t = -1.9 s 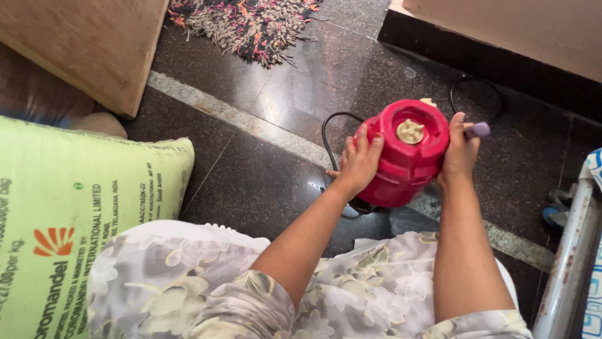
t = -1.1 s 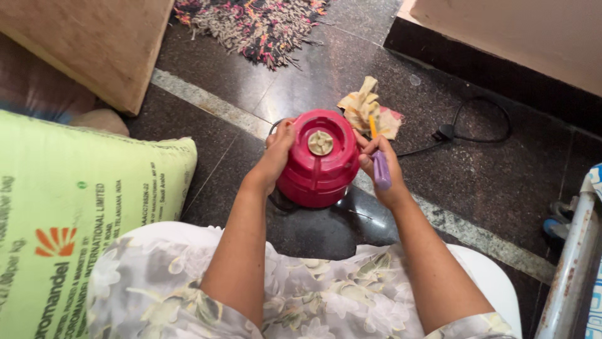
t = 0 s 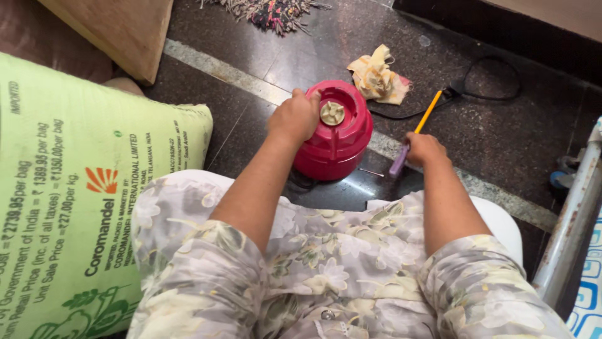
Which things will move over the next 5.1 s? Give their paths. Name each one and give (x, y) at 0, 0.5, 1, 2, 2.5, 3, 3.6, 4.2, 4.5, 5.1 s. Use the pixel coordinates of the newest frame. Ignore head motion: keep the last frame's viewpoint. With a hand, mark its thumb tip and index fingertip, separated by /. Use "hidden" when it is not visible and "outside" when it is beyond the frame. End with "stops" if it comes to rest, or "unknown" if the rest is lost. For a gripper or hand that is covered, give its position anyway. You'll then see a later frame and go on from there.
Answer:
screwdriver with purple handle and yellow shaft: (417, 132) (403, 106) stops
cotton swab: (373, 172) (373, 172) (362, 168) (395, 91) (355, 98) hidden hidden hidden hidden (351, 96)
left hand: (317, 92)/(299, 100) (316, 94)/(296, 103) (317, 96)/(299, 103) (334, 127)/(325, 87) (337, 128)/(342, 107) (334, 113)/(338, 110) (331, 110)/(341, 106) (329, 109)/(339, 106) stops
right hand: (409, 155)/(407, 145) (397, 153)/(399, 141) (368, 175)/(368, 170) (405, 100)/(406, 94) (359, 122)/(362, 117) (354, 121)/(353, 117) (354, 115)/(354, 110) (356, 118)/(357, 110) (347, 115)/(359, 112) (369, 107)/(372, 98)

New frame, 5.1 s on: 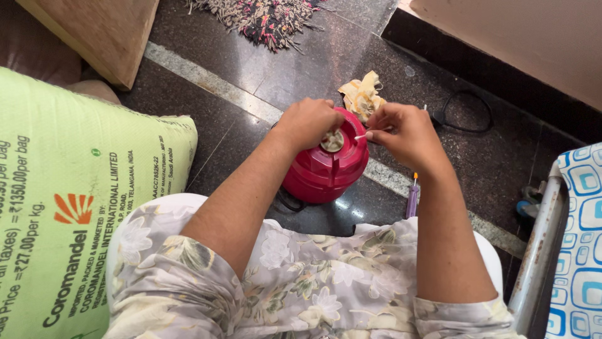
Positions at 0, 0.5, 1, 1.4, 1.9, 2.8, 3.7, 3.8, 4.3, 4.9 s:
cotton swab: (366, 136) (361, 145) (353, 141) (352, 147) (363, 126) (364, 128) (352, 143) (348, 143) (346, 145) hidden
left hand: (325, 130)/(331, 129) (333, 145)/(341, 132) (334, 146)/(332, 131) (331, 141)/(329, 130) (330, 138)/(329, 132) (330, 142)/(329, 134) stops
right hand: (368, 136)/(372, 127) (368, 146)/(359, 138) (359, 142)/(359, 137) (357, 150)/(357, 145) (370, 127)/(366, 127) (376, 117)/(364, 117) (352, 145)/(354, 138) (349, 145)/(351, 138) (348, 146)/(349, 141) (340, 137)/(349, 135)

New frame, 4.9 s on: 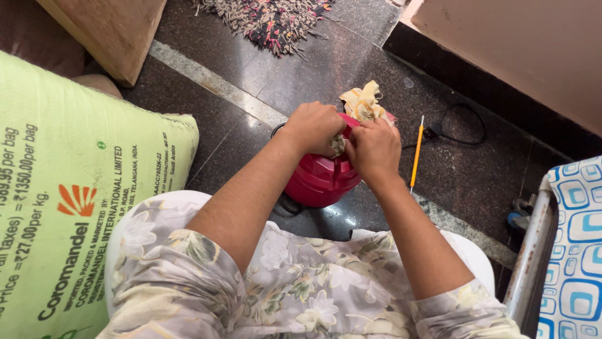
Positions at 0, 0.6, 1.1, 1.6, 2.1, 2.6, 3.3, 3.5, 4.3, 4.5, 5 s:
cotton swab: hidden hidden (343, 141) (336, 136) (330, 134) (340, 140) hidden hidden (271, 126) (265, 129) (265, 145)
left hand: (332, 150)/(328, 136) (314, 133)/(315, 124) (317, 137)/(318, 124) (316, 134)/(318, 123) (312, 132)/(317, 121) (315, 137)/(333, 114) (312, 138)/(330, 115) (315, 138)/(333, 116) (314, 121)/(321, 108) stops
right hand: (345, 144)/(354, 143) (356, 147)/(356, 148) (345, 138)/(342, 134) (338, 139)/(331, 134) (334, 135)/(331, 130) (348, 139)/(339, 133) (324, 152)/(328, 153) (326, 153)/(327, 153) (288, 125)/(282, 127) (285, 126)/(278, 129) (277, 143)/(272, 144)

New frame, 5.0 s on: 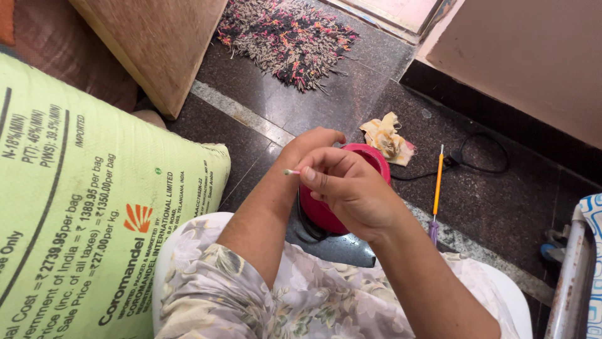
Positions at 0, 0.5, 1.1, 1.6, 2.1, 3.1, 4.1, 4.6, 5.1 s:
cotton swab: (296, 172) (388, 146) (365, 177) (363, 176) (361, 174) (360, 173) hidden hidden (354, 161)
left hand: (334, 149)/(340, 141) (337, 162)/(341, 140) (354, 179)/(358, 168) (349, 174)/(348, 159) (348, 168)/(347, 159) (348, 169)/(345, 160) (349, 167)/(351, 160) (350, 160)/(355, 161) (351, 166)/(354, 160)
right hand: (307, 171)/(302, 171) (386, 146)/(391, 144) (367, 180)/(371, 178) (366, 177)/(369, 178) (365, 178)/(368, 176) (362, 181)/(369, 178) (371, 176)/(371, 175) (365, 172)/(363, 169) (365, 175)/(366, 171)

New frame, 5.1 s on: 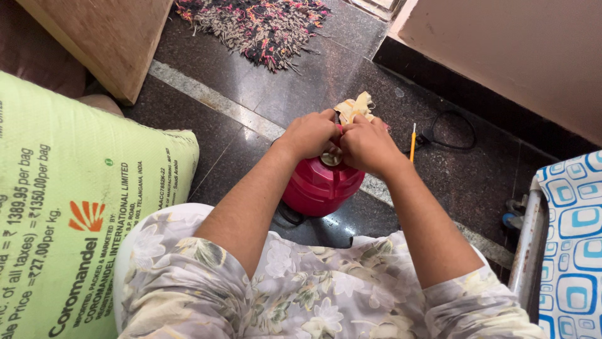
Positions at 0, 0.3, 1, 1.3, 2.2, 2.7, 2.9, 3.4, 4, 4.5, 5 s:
cotton swab: (335, 144) (336, 147) (334, 149) hidden hidden hidden hidden hidden hidden (321, 146) (332, 152)
left hand: (332, 150)/(335, 142) (328, 152)/(325, 142) (328, 137)/(329, 137) (334, 157)/(329, 145) (321, 160)/(310, 158) (322, 142)/(322, 132) (332, 137)/(338, 127) (319, 161)/(310, 158) (314, 153)/(324, 135) (314, 155)/(330, 131) (313, 157)/(329, 130)
right hand: (347, 158)/(347, 154) (347, 154)/(352, 148) (349, 161)/(350, 159) (345, 157)/(347, 156) (344, 143)/(341, 146) (343, 144)/(340, 146) (351, 150)/(349, 152) (344, 143)/(339, 140) (338, 149)/(335, 148) (334, 149)/(330, 147) (340, 156)/(338, 149)

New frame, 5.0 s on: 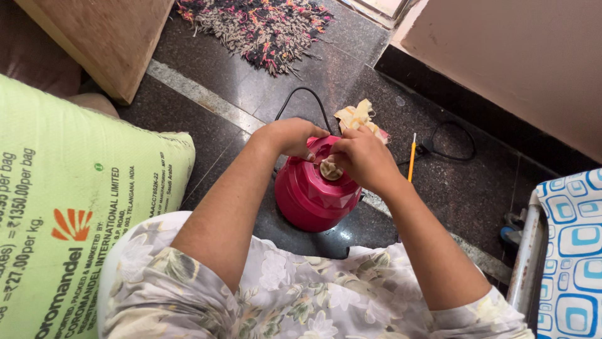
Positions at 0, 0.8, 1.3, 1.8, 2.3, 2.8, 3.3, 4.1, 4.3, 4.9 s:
cotton swab: (329, 158) (320, 158) (325, 145) (296, 152) (282, 155) (297, 143) (291, 155) (344, 160) stops
left hand: (310, 163)/(327, 135) (303, 152)/(303, 136) (277, 157)/(281, 150) (286, 158)/(287, 156) (297, 160)/(292, 154) (265, 148)/(264, 141) (261, 139)/(265, 137) (317, 160)/(329, 135) (322, 173)/(337, 153) (325, 160)/(338, 161)
right hand: (337, 162)/(335, 155) (328, 160)/(325, 157) (334, 145)/(332, 144) (306, 154)/(305, 147) (293, 157)/(290, 152) (311, 146)/(306, 133) (303, 148)/(298, 144) (352, 156)/(349, 154) (354, 156)/(349, 155) (347, 162)/(350, 160)

